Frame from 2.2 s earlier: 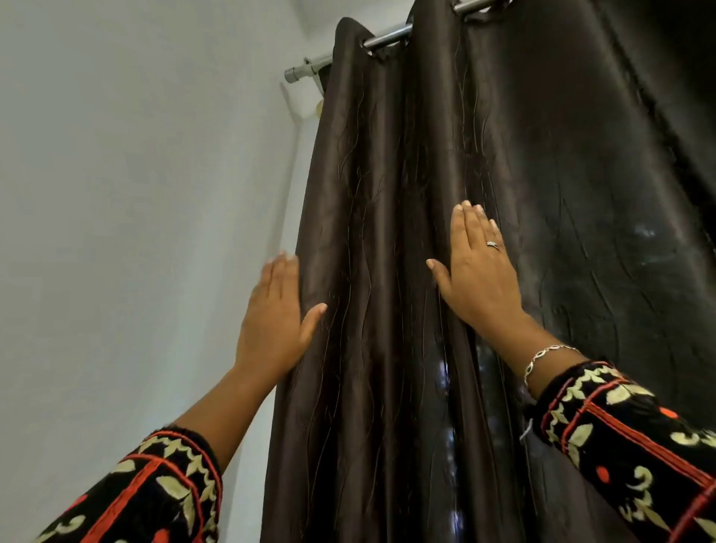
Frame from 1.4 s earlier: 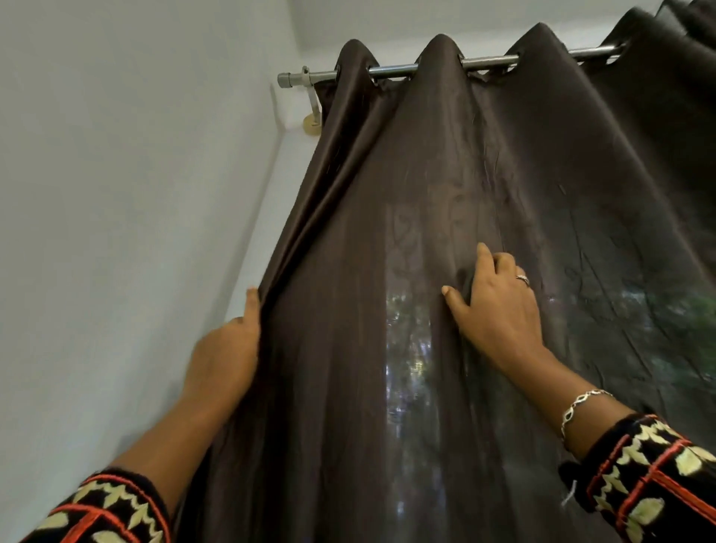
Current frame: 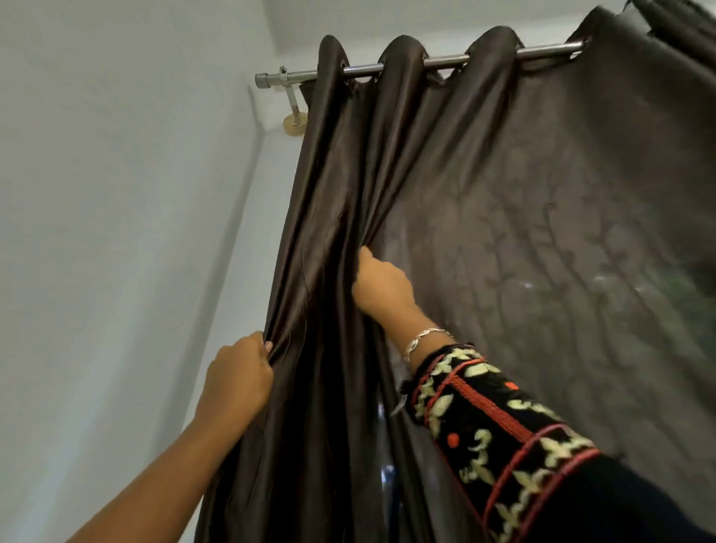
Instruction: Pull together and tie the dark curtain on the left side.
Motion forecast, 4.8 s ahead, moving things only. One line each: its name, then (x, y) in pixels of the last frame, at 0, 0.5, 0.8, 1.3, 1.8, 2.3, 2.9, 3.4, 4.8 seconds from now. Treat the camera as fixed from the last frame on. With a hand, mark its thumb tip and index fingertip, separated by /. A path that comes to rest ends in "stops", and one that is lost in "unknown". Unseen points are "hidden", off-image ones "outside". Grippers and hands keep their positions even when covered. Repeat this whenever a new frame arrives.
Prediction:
dark brown curtain: (425, 269) (445, 300) (461, 302) (434, 300) (450, 312) (474, 314) (362, 319) (416, 347) (525, 400)
left hand: (259, 337)/(259, 363) (286, 345)/(287, 366) (304, 350)/(305, 369) (294, 348)/(299, 376) (299, 346)/(303, 375) (312, 353)/(315, 375) (267, 341)/(268, 368) (283, 338)/(286, 366) (467, 449)/(487, 468)
right hand: (367, 273)/(368, 247) (456, 244)/(472, 236) (570, 252)/(617, 225) (434, 254)/(430, 244) (505, 213)/(507, 221) (642, 239)/(654, 223) (398, 233)/(396, 228) (522, 287)/(535, 273) (621, 427)/(651, 440)

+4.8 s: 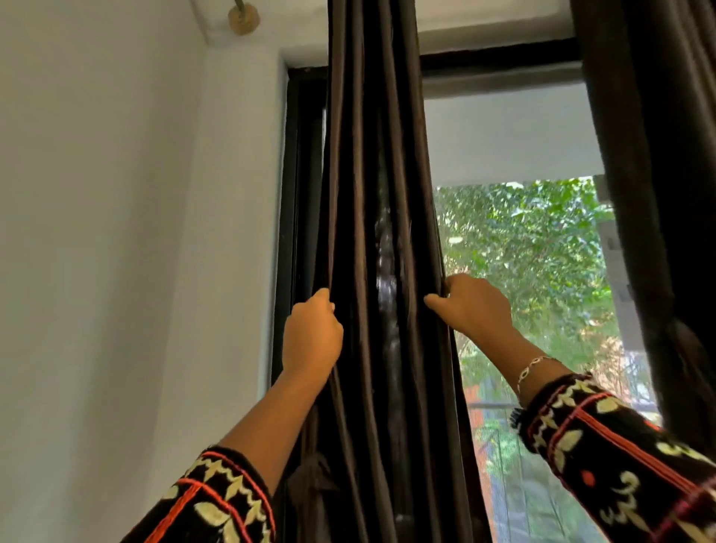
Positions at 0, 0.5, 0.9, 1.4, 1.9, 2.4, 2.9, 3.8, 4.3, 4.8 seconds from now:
dark brown curtain: (383, 280) (405, 339) (382, 347) (364, 367) (362, 383) (369, 390) (369, 387) (366, 396) (367, 400) (378, 400)
dark fabric tieback strap: (311, 476) (311, 476) (311, 476) (311, 476) (311, 476) (311, 476) (311, 476) (311, 476) (311, 476) (339, 475)
left hand: (320, 304)/(329, 314) (361, 380)/(357, 341) (440, 435)/(418, 382) (386, 472)/(380, 415) (412, 477)/(402, 444) (377, 483)/(339, 432) (399, 501)/(391, 472) (380, 510)/(358, 451) outside/(325, 511) (351, 496)/(337, 450)
right hand: (428, 294)/(446, 301) (451, 367)/(464, 363) (463, 401)/(459, 404) (434, 417)/(427, 423) (394, 413)/(401, 445) (405, 422)/(411, 453) (385, 420)/(396, 460) (377, 424)/(379, 466) (379, 442)/(387, 474) (383, 438)/(391, 449)

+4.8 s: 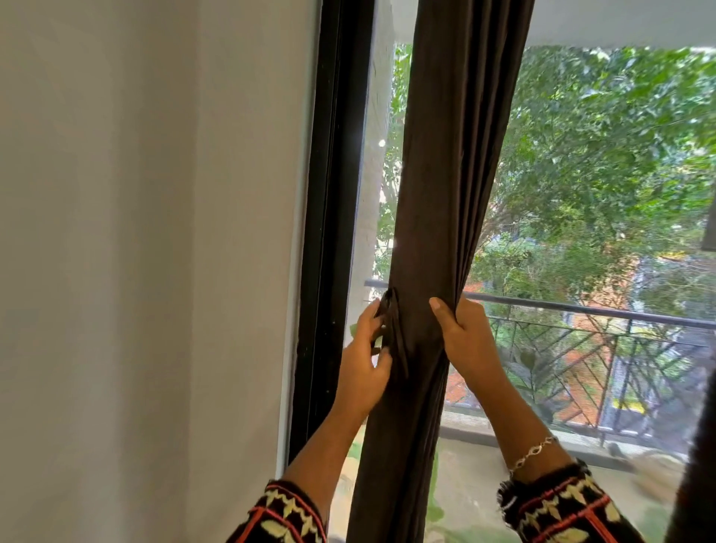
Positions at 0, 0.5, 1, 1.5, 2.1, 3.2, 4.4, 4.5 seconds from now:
dark brown curtain: (431, 257) (421, 267) (417, 259) (414, 270) (404, 252) (379, 252) (414, 255) (413, 256)
dark fabric tieback strap: (388, 319) (351, 327) (383, 345) (349, 336) (380, 343) (400, 308) hidden hidden
left hand: (392, 341)/(380, 301) (373, 305)/(387, 286) (405, 325)/(388, 293) (378, 329)/(378, 301) (391, 320)/(391, 289) (378, 314)/(367, 291) (436, 305)/(412, 307) (426, 304)/(411, 303)
right hand: (433, 294)/(436, 307) (424, 298)/(423, 313) (380, 354)/(371, 351) (424, 305)/(417, 298) (384, 322)/(394, 300) (420, 300)/(396, 295) (399, 343)/(384, 345) (402, 347)/(387, 343)

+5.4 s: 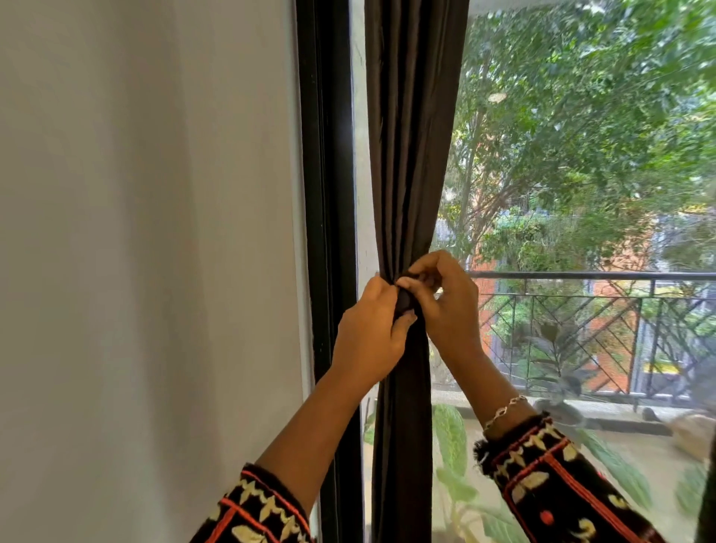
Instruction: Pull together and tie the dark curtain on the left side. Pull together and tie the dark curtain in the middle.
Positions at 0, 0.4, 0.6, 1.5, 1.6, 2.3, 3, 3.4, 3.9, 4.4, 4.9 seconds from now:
dark brown curtain: (405, 235) (394, 240) (391, 246) (389, 271) (392, 270) (417, 277) (418, 253) (420, 356) stops
dark fabric tieback strap: (404, 298) (390, 298) (388, 303) (389, 317) (389, 320) (413, 315) (415, 309) stops
left hand: (412, 303)/(400, 293) (395, 303)/(389, 294) (389, 301)/(389, 290) (383, 312)/(390, 319) (383, 321)/(396, 314) (371, 314)/(376, 311) (407, 389)/(413, 402) (418, 304)/(383, 254) (436, 215)/(378, 179) (440, 360)/(378, 305) outside/(412, 495)
right hand: (404, 274)/(411, 274) (412, 285)/(395, 278) (414, 306)/(393, 299) (389, 319)/(391, 320) (389, 324)/(397, 318) (455, 312)/(461, 325) (396, 364)/(413, 371) (431, 315)/(440, 288) (460, 216)/(511, 142) (460, 347)/(500, 280) outside/(567, 483)

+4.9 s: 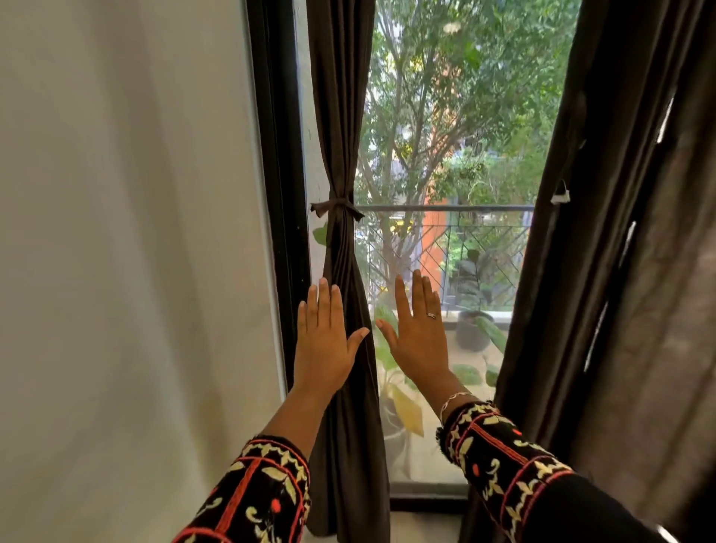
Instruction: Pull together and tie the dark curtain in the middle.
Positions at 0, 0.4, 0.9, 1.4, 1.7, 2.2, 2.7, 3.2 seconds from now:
dark brown curtain: (582, 246) (582, 246) (582, 246) (582, 246) (582, 246) outside outside outside
left hand: (364, 321)/(331, 293) (466, 348)/(432, 308) (603, 316)/(570, 274) (612, 183)/(602, 145) (596, 99)/(591, 73) (591, 15)/outside outside outside
right hand: (382, 316)/(406, 279) (501, 350)/(526, 315) (632, 293)/(645, 268) (646, 172)/(662, 143) (633, 87)/(662, 43) outside outside outside

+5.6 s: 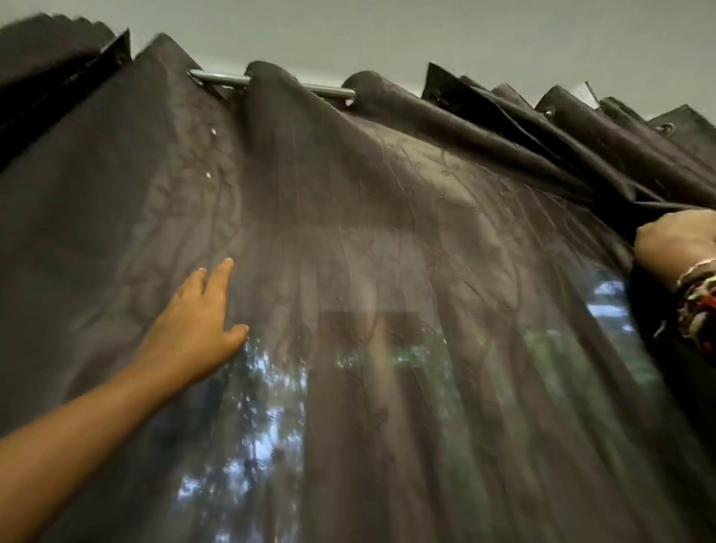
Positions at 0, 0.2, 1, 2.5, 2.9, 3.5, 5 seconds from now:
dark brown curtain: (380, 308) (353, 309) (153, 320) (63, 316) (152, 319) (163, 336) (188, 332)

